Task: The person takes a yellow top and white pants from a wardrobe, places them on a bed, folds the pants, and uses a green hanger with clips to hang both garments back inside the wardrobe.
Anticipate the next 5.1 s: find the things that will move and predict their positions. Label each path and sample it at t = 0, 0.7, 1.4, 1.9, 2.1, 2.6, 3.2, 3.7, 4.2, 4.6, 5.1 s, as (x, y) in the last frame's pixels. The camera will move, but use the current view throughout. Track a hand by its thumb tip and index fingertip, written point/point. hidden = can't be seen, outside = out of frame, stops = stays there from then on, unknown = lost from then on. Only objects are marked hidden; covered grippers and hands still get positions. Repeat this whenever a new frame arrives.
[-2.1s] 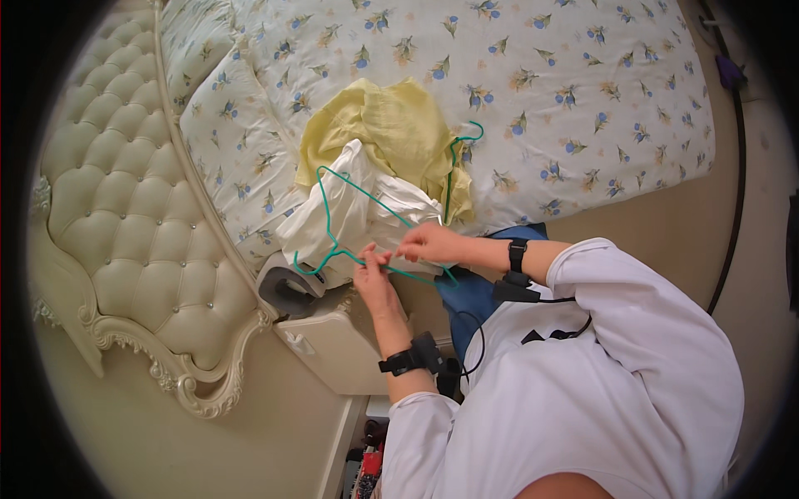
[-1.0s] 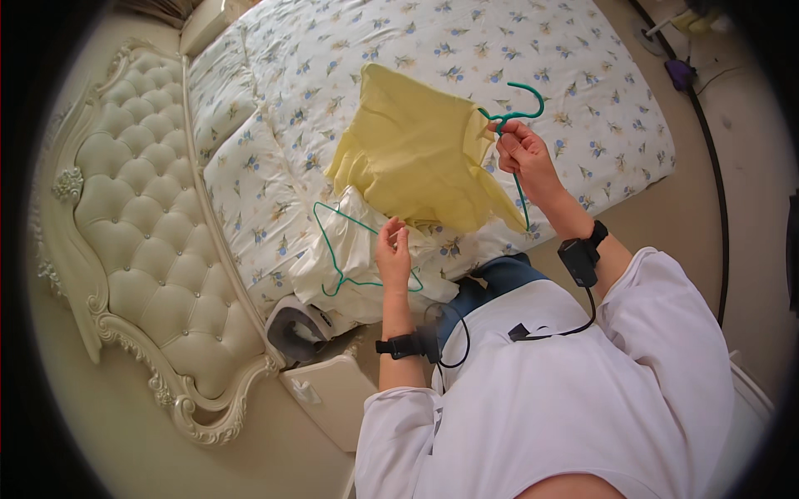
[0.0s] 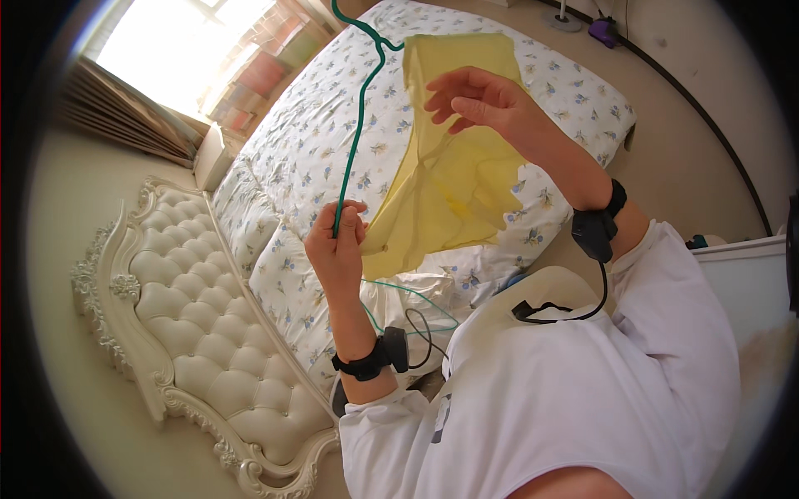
yellow top: (447, 181) (445, 232) (467, 204) (463, 192) (436, 209) (423, 232) (443, 206) (464, 202) (466, 213) (448, 229) (434, 275)
green hanger: (366, 90) (442, 117) (468, 87) (488, 98) (494, 109) (506, 77) (563, 37) (567, 44) (503, 104) (489, 134) (448, 228)
left hand: (350, 206)/(359, 211) (384, 230)/(397, 217) (397, 222)/(394, 221) (468, 212)/(472, 200) (478, 216)/(483, 204) (481, 269)/(478, 264) (406, 252)/(416, 243) (425, 254)/(438, 241) (391, 250)/(402, 238) (367, 281)/(371, 275) (363, 319)/(373, 310)
right hand: (452, 105)/(430, 91) (433, 122)/(426, 124) (460, 83)/(452, 82) (474, 113)/(465, 114) (479, 122)/(469, 121) (498, 85)/(488, 80) (549, 42)/(539, 37) (544, 55)/(536, 56) (485, 120)/(481, 121) (491, 123)/(485, 122) (448, 200)/(436, 208)

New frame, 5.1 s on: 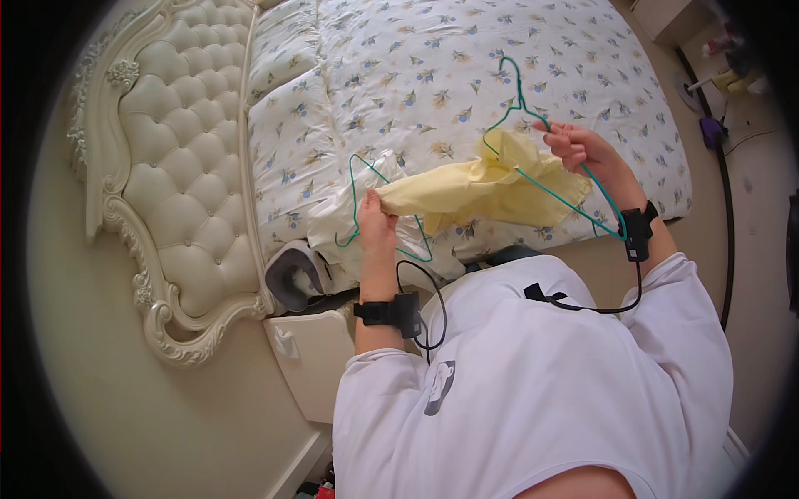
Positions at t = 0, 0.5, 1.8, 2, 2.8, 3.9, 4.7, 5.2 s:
yellow top: (481, 190) (395, 187) (399, 387) (380, 435) (379, 439) (348, 363) (368, 319) (415, 267)
green hanger: (543, 156) (540, 142) (345, 473) outside outside (266, 479) (399, 232) (373, 305)
left hand: (368, 188)/(384, 184) (263, 174)/(278, 163) (360, 393)/(358, 381) (329, 435)/(330, 424) (403, 443)/(367, 437) (291, 348)/(307, 328) (303, 318)/(315, 305) (390, 311)/(405, 292)
right hand: (557, 131)/(540, 128) (577, 152)/(573, 156) (342, 346)/(345, 340) (354, 389)/(346, 375) (332, 419)/(333, 416) (320, 344)/(319, 330) (427, 185)/(428, 181) (384, 276)/(367, 269)

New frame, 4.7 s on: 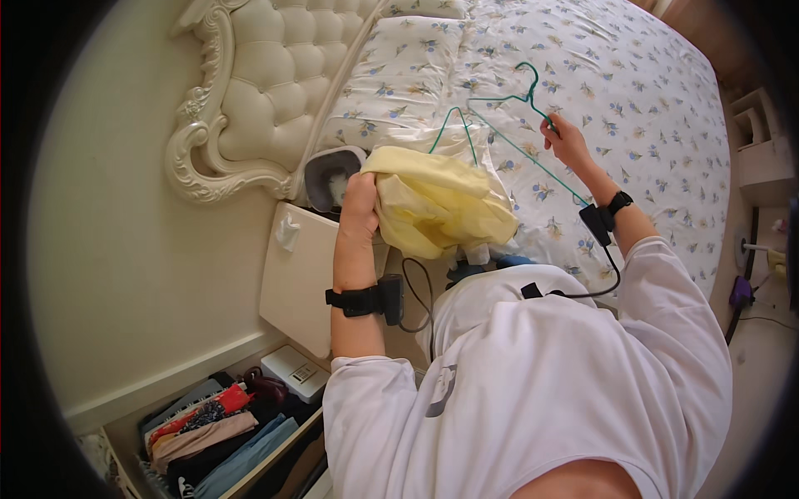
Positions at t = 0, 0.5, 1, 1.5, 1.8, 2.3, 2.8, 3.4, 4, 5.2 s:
yellow top: (434, 202) (526, 166) (468, 147) (477, 179) (467, 140) (460, 148) (486, 170) (501, 134) (496, 138) (414, 109)
green hanger: (531, 131) (547, 128) (547, 128) (547, 128) (547, 128) (547, 128) (547, 128) (562, 135) (571, 98) (625, 105)
left hand: (376, 165)/(392, 162) (534, 156)/(544, 155) (356, 96)/(376, 91) (470, 154)/(459, 132) (412, 125)/(430, 122) (387, 127)/(383, 128) (445, 153)/(444, 155) (454, 134)/(451, 136) (455, 100)/(453, 99) (197, 21)/(181, 21)
right hand: (541, 130)/(542, 129) (470, 174)/(457, 161) (513, 167)/(499, 162) (475, 136)/(451, 104) (487, 109)/(487, 67) (524, 88)/(530, 93) (530, 158)/(525, 154) (552, 193)/(551, 187) (568, 162)/(577, 175) (499, 113)/(507, 117)

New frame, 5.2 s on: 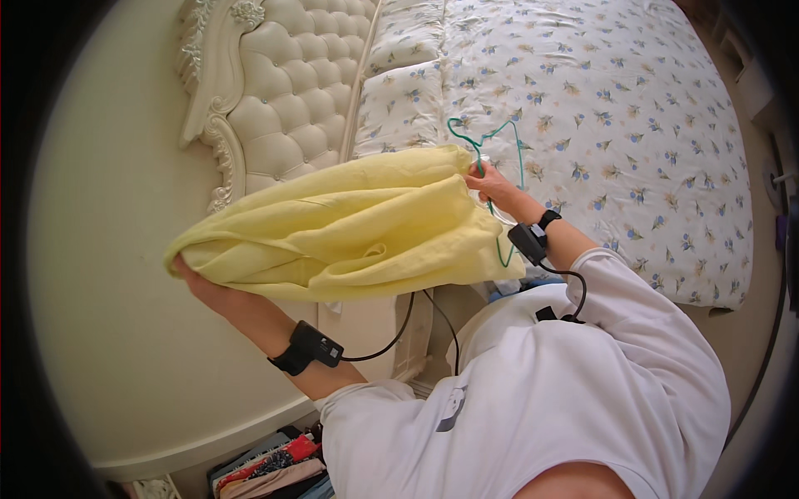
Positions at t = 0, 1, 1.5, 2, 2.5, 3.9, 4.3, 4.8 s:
yellow top: (362, 225) (279, 278) (308, 249) (288, 271) (443, 221) (484, 184) (545, 268) (536, 192)
green hanger: (494, 181) (415, 227) (434, 221) (415, 227) (367, 244) (534, 224) (496, 232) (438, 245)
left hand: (204, 249)/(193, 231) (163, 304)/(146, 290) (190, 249)/(202, 224) (139, 313)/(137, 287) (401, 218)/(394, 204) (426, 103)/(460, 111) (598, 399)/(637, 376) (467, 145)/(483, 135)
right hand: (460, 179)/(471, 177) (432, 218)/(432, 209) (452, 208)/(451, 197) (427, 214)/(429, 200) (459, 161)/(455, 170) (528, 223)/(529, 237) (479, 168)/(476, 175) (480, 157)/(472, 155)

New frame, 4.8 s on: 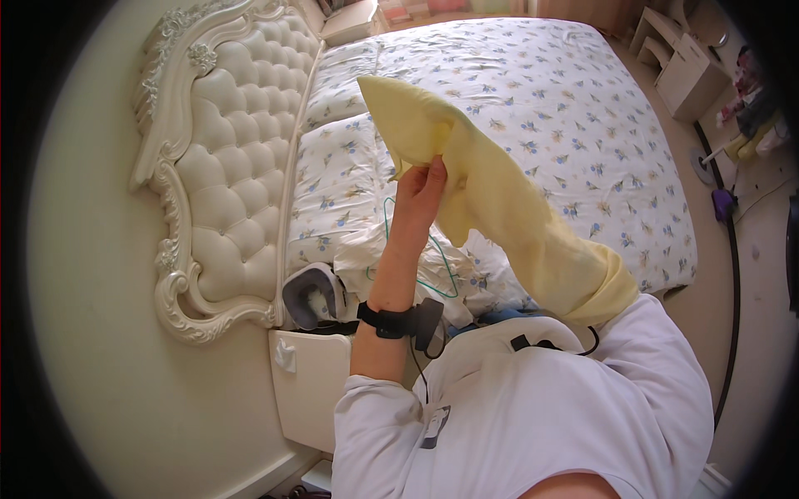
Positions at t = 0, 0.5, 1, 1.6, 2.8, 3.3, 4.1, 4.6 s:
yellow top: (499, 200) (515, 184) (552, 211) (484, 179) (484, 228) (477, 223) (470, 230) (487, 226)
green hanger: (453, 186) (441, 169) (489, 140) (352, 94) (507, 183) (496, 197) (492, 193) (498, 203)
left hand: (438, 159)/(448, 153) (602, 216)/(588, 203) (482, 231)/(473, 209) (359, 156)/(372, 166) (418, 203)/(414, 198) (454, 169)/(455, 159) (385, 208)/(387, 191) (414, 199)/(426, 181)
right hand: (444, 177)/(434, 178) (460, 178)/(447, 171) (484, 154)/(467, 128) (494, 269)/(475, 256) (515, 173)/(515, 173) (498, 193)/(493, 193) (509, 185)/(509, 184) (501, 202)/(493, 202)

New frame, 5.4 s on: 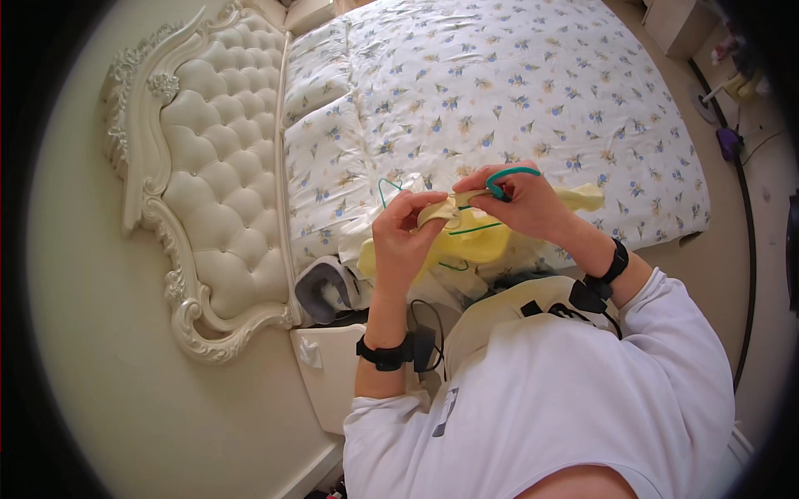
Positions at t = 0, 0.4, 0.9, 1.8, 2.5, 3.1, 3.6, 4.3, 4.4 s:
yellow top: (474, 237) (509, 236) (553, 200) (493, 240) (496, 249) (495, 256) (494, 251) (491, 244) (490, 244)
green hanger: (489, 200) (504, 160) (561, 134) (504, 194) (500, 204) (497, 211) (496, 208) stops
left hand: (442, 219)/(443, 201) (460, 181)/(459, 173) (503, 132)/(507, 118) (456, 209)/(457, 195) (459, 214)/(458, 207) (458, 216)/(459, 211) (457, 214)/(455, 202) stops
right hand: (471, 202)/(462, 189) (484, 170)/(479, 161) (542, 131)/(531, 124) (479, 202)/(473, 192) (476, 207)/(479, 203) (477, 216)/(479, 209) (481, 210)/(477, 207) (478, 205)/(479, 200) (478, 204)/(481, 199)

